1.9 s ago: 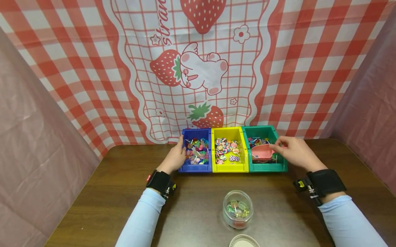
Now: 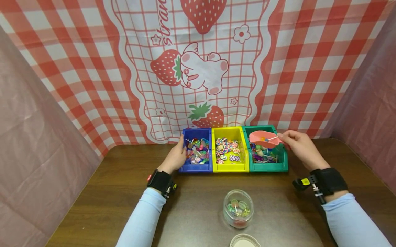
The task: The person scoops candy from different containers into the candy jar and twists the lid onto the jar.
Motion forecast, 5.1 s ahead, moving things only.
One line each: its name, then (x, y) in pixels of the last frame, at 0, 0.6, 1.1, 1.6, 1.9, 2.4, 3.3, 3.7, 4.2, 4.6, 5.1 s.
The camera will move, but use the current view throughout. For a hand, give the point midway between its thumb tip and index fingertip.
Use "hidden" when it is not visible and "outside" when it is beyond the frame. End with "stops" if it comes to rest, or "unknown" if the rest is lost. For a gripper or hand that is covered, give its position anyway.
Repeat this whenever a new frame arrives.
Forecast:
pink plastic scoop: (266, 139) (255, 160) (250, 181) (248, 189) (248, 190) (248, 190) (258, 148) (269, 136) (265, 144) (260, 145) (256, 147)
small orange and blue lollipops: (265, 139) (253, 161) (248, 182) (244, 196) (245, 199) hidden hidden hidden hidden hidden hidden
right hand: (282, 137) (268, 151) (261, 167) (258, 175) (258, 176) (257, 178) (272, 145) (284, 136) (273, 142) (269, 146) (263, 147)

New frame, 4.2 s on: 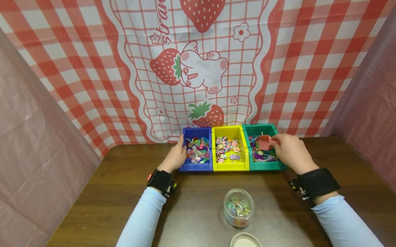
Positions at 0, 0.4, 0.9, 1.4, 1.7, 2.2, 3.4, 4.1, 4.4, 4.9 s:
pink plastic scoop: (265, 143) (261, 144) (257, 146) (258, 147) (261, 147) (260, 148) (264, 145) stops
right hand: (273, 141) (269, 145) (263, 146) (267, 143) (272, 142) (270, 145) (279, 140) (277, 140) (279, 140) (281, 140)

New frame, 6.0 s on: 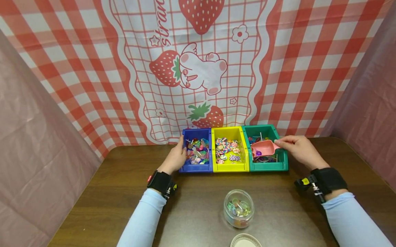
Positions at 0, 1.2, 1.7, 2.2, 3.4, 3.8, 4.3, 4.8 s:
pink plastic scoop: (264, 148) (265, 147) (265, 146) (264, 145) (267, 139) (263, 142) (254, 147) (248, 169)
small red and purple lollipops: (257, 153) (255, 151) (256, 149) (256, 148) (267, 141) (263, 144) (256, 149) (251, 171)
right hand: (278, 142) (279, 141) (281, 140) (280, 139) (284, 137) (279, 137) (271, 140) (260, 154)

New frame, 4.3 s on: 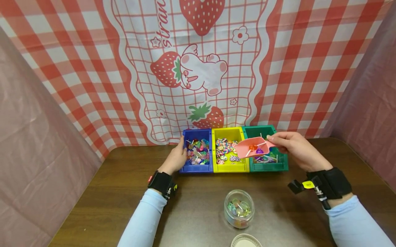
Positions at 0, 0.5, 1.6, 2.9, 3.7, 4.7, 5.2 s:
pink plastic scoop: (254, 148) (248, 169) (245, 193) (237, 156) (232, 158) (226, 150) (231, 149)
small red and purple lollipops: (256, 150) (251, 171) (236, 213) stops
right hand: (271, 140) (260, 155) (252, 176) (244, 153) (241, 155) (235, 152) (238, 150)

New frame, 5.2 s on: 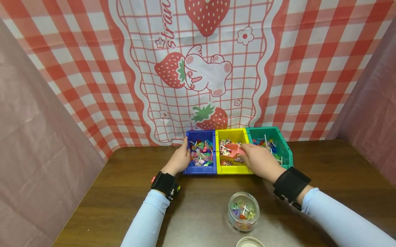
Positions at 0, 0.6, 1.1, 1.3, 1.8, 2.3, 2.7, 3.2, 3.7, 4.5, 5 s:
pink plastic scoop: (235, 150) (239, 149) (244, 149) (248, 152) (257, 182) (262, 201) (261, 200) (260, 201) (260, 184) (241, 147) (236, 150)
scoopful of rainbow swirl lollipops: (227, 150) (231, 149) (235, 148) (238, 152) (250, 183) (257, 205) (257, 205) (245, 209) (242, 209) stops
right hand: (242, 152) (248, 152) (256, 154) (261, 158) (275, 187) (281, 203) (279, 204) (275, 203) (276, 188) (251, 150) (245, 149)

